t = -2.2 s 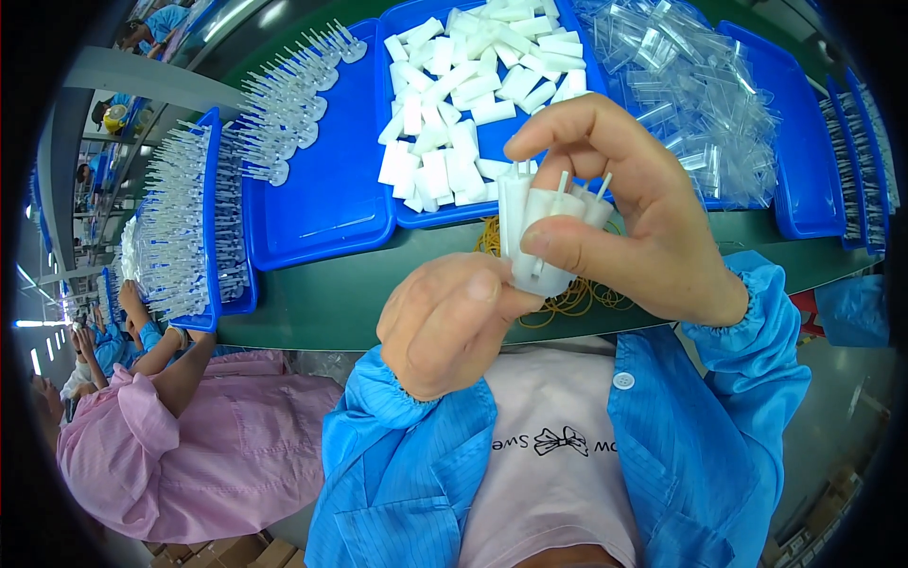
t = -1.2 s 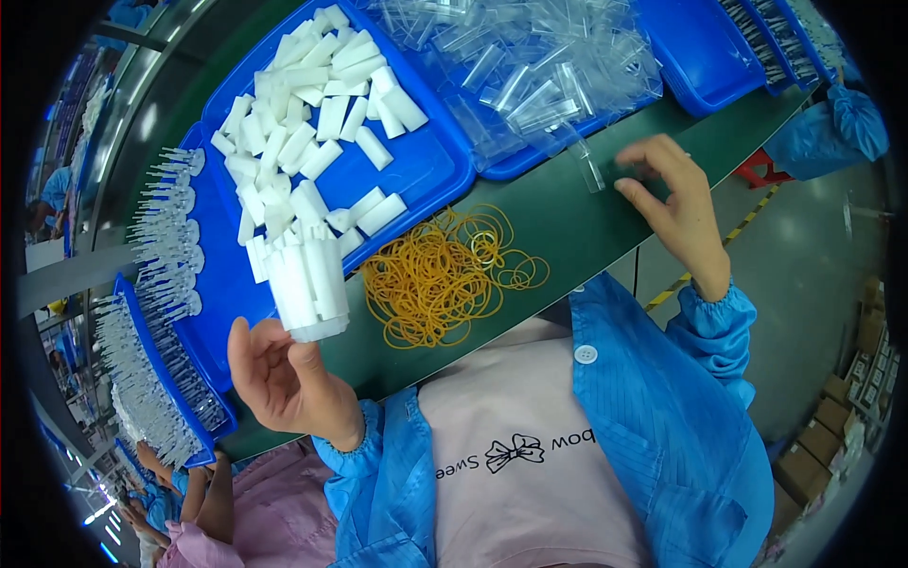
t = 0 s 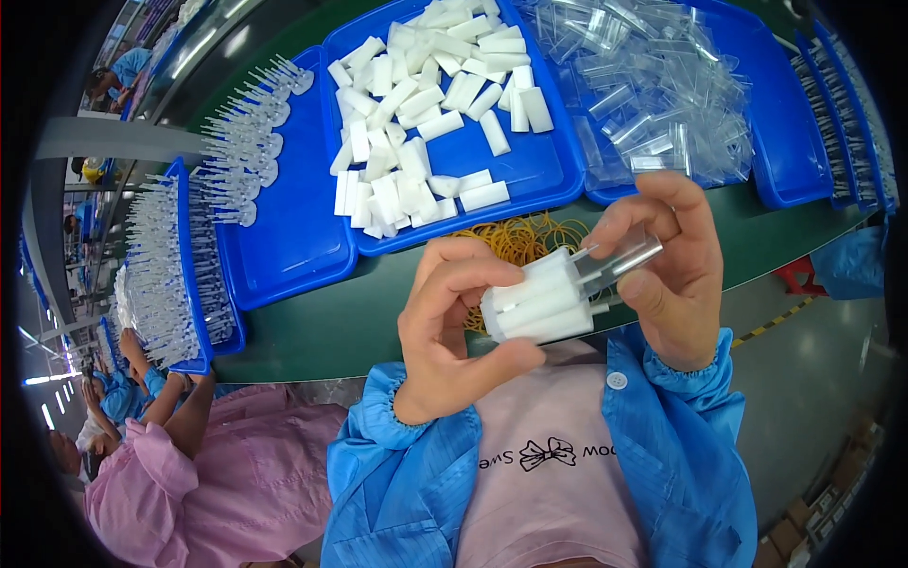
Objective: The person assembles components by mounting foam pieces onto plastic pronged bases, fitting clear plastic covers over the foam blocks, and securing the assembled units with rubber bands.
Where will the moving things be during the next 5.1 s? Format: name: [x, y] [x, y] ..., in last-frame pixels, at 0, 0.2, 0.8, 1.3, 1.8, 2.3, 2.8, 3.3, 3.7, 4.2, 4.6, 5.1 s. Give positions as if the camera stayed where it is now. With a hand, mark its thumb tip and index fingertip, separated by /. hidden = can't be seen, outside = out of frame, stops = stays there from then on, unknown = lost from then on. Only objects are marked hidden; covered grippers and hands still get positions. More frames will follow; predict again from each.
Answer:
pronged plastic base with white foam blocks: [539, 298] [524, 281] [518, 270] [524, 270] [539, 255] [558, 262] [567, 269] [567, 272] [470, 248] [391, 235] [404, 238] [498, 253]
clear plastic cover: [620, 261] [613, 262] [609, 265] [602, 262] [614, 249] [591, 281] [593, 294] [591, 294] [508, 267] [422, 245] [433, 252] [536, 276]
left hand: [534, 349]/[512, 275] [530, 320]/[508, 268] [520, 301]/[513, 271] [527, 299]/[521, 268] [524, 312]/[480, 232] [536, 314]/[507, 255] [540, 340]/[505, 273] [541, 348]/[514, 290] [454, 303]/[410, 249] [364, 292]/[335, 234] [373, 291]/[346, 233] [467, 309]/[431, 270]
right hand: [625, 283]/[635, 174] [619, 286]/[628, 196] [605, 276]/[638, 181] [593, 281]/[616, 194] [636, 251]/[635, 213] [627, 286]/[635, 254] [611, 306]/[624, 261] [618, 306]/[622, 265] [572, 256]/[569, 199] [575, 131]/[604, 130] [585, 119]/[600, 116] [620, 174]/[623, 95]

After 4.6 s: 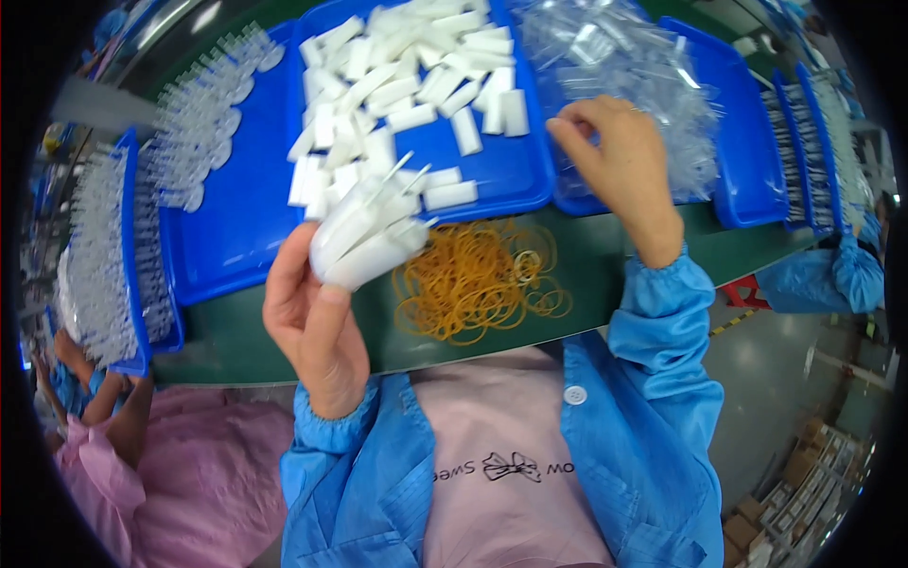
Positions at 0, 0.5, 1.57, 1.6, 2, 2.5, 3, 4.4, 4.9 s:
pronged plastic base with white foam blocks: [366, 234] [473, 255] [461, 266] [461, 268] [466, 267] [462, 235] [487, 249] [466, 227] [485, 248]
clear plastic cover: [390, 251] [501, 281] hidden hidden hidden hidden hidden hidden hidden
clear plastic cover: hidden [601, 202] [517, 248] [519, 250] [526, 246] [540, 213] [516, 268] hidden hidden
clear plastic cover: hidden hidden hidden hidden hidden hidden hidden [603, 161] [566, 201]
left hand: [331, 291]/[303, 224] [433, 313]/[402, 270] [448, 299]/[436, 264] [447, 298]/[438, 266] [453, 286]/[449, 264] [438, 294]/[389, 211] [459, 302]/[425, 237] [438, 285]/[387, 204] [454, 302]/[435, 238]
right hand: [559, 127]/[573, 126] [613, 184]/[621, 109] [529, 255]/[545, 195] [529, 255]/[545, 194] [528, 259]/[548, 204] [538, 214]/[541, 178] [549, 263]/[553, 236] [606, 152]/[600, 109] [570, 213]/[563, 148]

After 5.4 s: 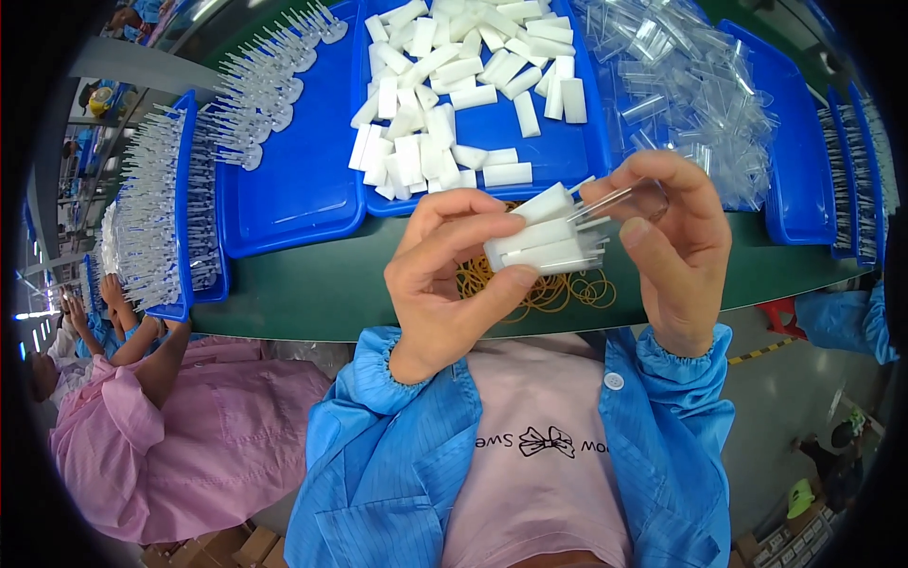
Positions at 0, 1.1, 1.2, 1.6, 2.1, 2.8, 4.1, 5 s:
pronged plastic base with white foam blocks: [539, 237] [518, 234] [518, 237] [514, 221] [514, 227] [557, 240] [563, 223] [541, 224]
clear plastic cover: [619, 207] [596, 249] [584, 255] [590, 246] [579, 234] [583, 266] hidden hidden
left hand: [525, 274]/[516, 221] [501, 266]/[509, 232] [501, 269]/[508, 233] [503, 252]/[508, 224] [512, 259]/[509, 227] [523, 295]/[493, 229] [548, 291]/[534, 249] [520, 251]/[513, 210]
right hand: [633, 222]/[631, 159] [625, 264]/[624, 218] [621, 275]/[622, 230] [613, 274]/[612, 228] [602, 250]/[598, 209] [620, 284]/[639, 260] [573, 265]/[624, 154] [548, 276]/[585, 191]

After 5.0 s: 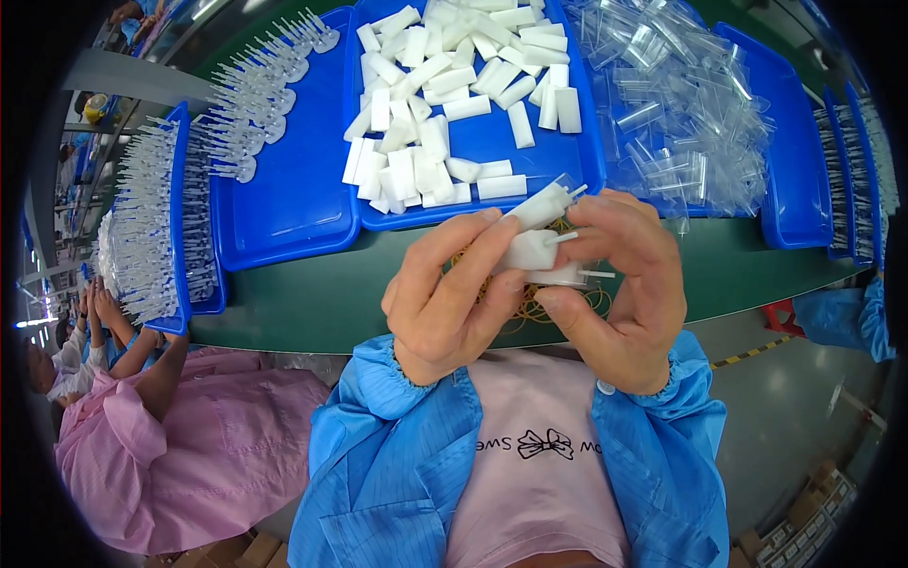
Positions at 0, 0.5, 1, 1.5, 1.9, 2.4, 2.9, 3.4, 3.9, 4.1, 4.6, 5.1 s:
pronged plastic base with white foam blocks: [536, 239] [545, 240] [525, 235] [548, 265] [544, 261] [558, 271] [563, 273] [559, 248] [569, 262] [582, 275] [588, 281] [565, 261]
clear plastic cover: hidden hidden hidden [637, 224] [664, 244] [627, 250] [601, 250] [638, 252] [634, 272] [614, 286] [601, 296] [576, 281]
left hand: [516, 264]/[507, 225] [526, 268]/[516, 214] [486, 249]/[484, 207] [528, 274]/[527, 231] [535, 280]/[534, 239] [534, 280]/[538, 253] [532, 275]/[540, 258] [553, 286]/[529, 219] [543, 306]/[526, 238] [554, 326]/[543, 256] [557, 338]/[550, 270] [537, 311]/[524, 249]
right hand: [543, 290]/[580, 207] [542, 291]/[572, 226] [698, 197]/[688, 167] [668, 235]/[655, 202] [681, 261]/[662, 232] [649, 270]/[649, 191] [622, 270]/[628, 214] [655, 261]/[659, 216] [660, 277]/[663, 241] [642, 293]/[653, 256] [626, 315]/[642, 278] [606, 296]/[619, 258]

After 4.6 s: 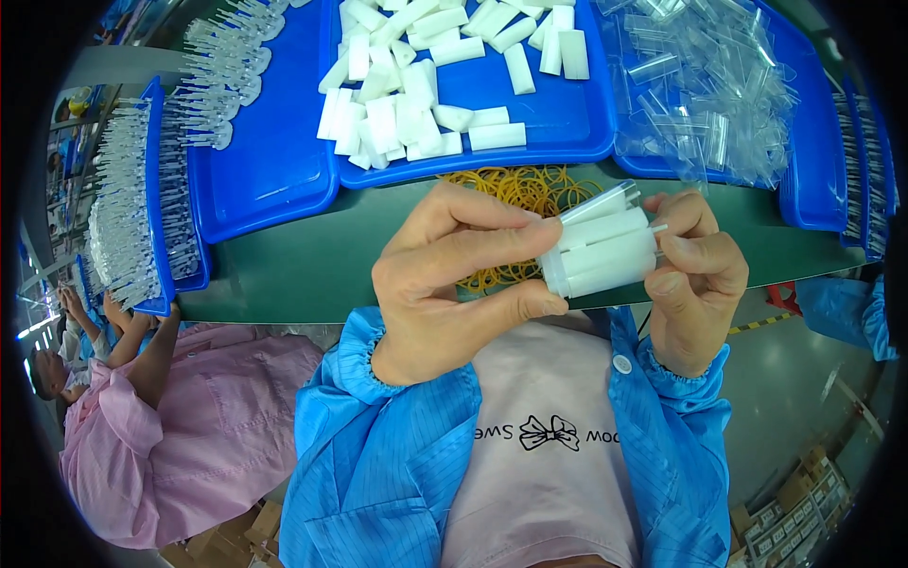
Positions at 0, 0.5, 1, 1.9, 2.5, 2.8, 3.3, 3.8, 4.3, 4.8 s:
pronged plastic base with white foam blocks: [599, 247] [572, 222] [519, 170] [585, 241] [573, 233] [568, 226] [551, 211] [553, 191] [575, 197] [594, 209]
clear plastic cover: [613, 266] [585, 246] hidden hidden hidden hidden hidden hidden hidden hidden
clear plastic cover: [693, 203] [693, 203] [693, 203] [679, 226] [659, 242] [647, 227] [617, 217] [639, 206] [651, 204] [673, 217]
left hand: [560, 311]/[554, 233] [538, 278]/[522, 206] [484, 238]/[446, 155] [537, 290]/[541, 266] [561, 278]/[561, 233] [554, 257]/[560, 221] [537, 246]/[555, 224] [545, 247]/[489, 133] [533, 245]/[515, 165] [544, 259]/[533, 181]
right hand: [641, 289]/[662, 248] [618, 265]/[635, 223] [688, 220]/[713, 209] [717, 211]/[682, 196] [674, 221]/[654, 213] [657, 203]/[646, 203] [632, 192]/[626, 198] [667, 206]/[664, 177] [677, 217]/[694, 200] [677, 243]/[700, 223]

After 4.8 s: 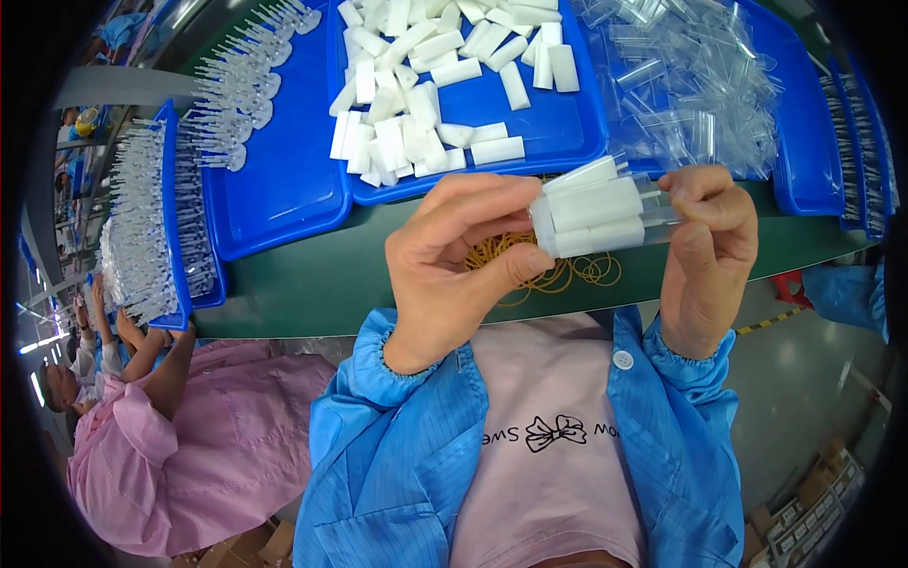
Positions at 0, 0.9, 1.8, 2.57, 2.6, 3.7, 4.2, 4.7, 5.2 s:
pronged plastic base with white foam blocks: [589, 212] [586, 218] [554, 185] [492, 207] [489, 208] [439, 242] [463, 238] [436, 248] [430, 243]
clear plastic cover: [663, 213] [602, 219] hidden hidden hidden hidden hidden hidden hidden
left hand: [546, 261]/[531, 189] [550, 265]/[533, 194] [517, 243]/[516, 195] [537, 210]/[560, 156] [536, 209]/[558, 159] [445, 222]/[478, 215] [498, 226]/[514, 178] [448, 233]/[482, 210] [464, 221]/[478, 205]
right hand: [668, 236]/[689, 216] [620, 259]/[659, 242] [562, 217]/[543, 122] [515, 237]/[468, 156] [512, 241]/[464, 156] [489, 280]/[423, 195] [494, 279]/[436, 202] [488, 277]/[433, 189] [487, 276]/[422, 202]

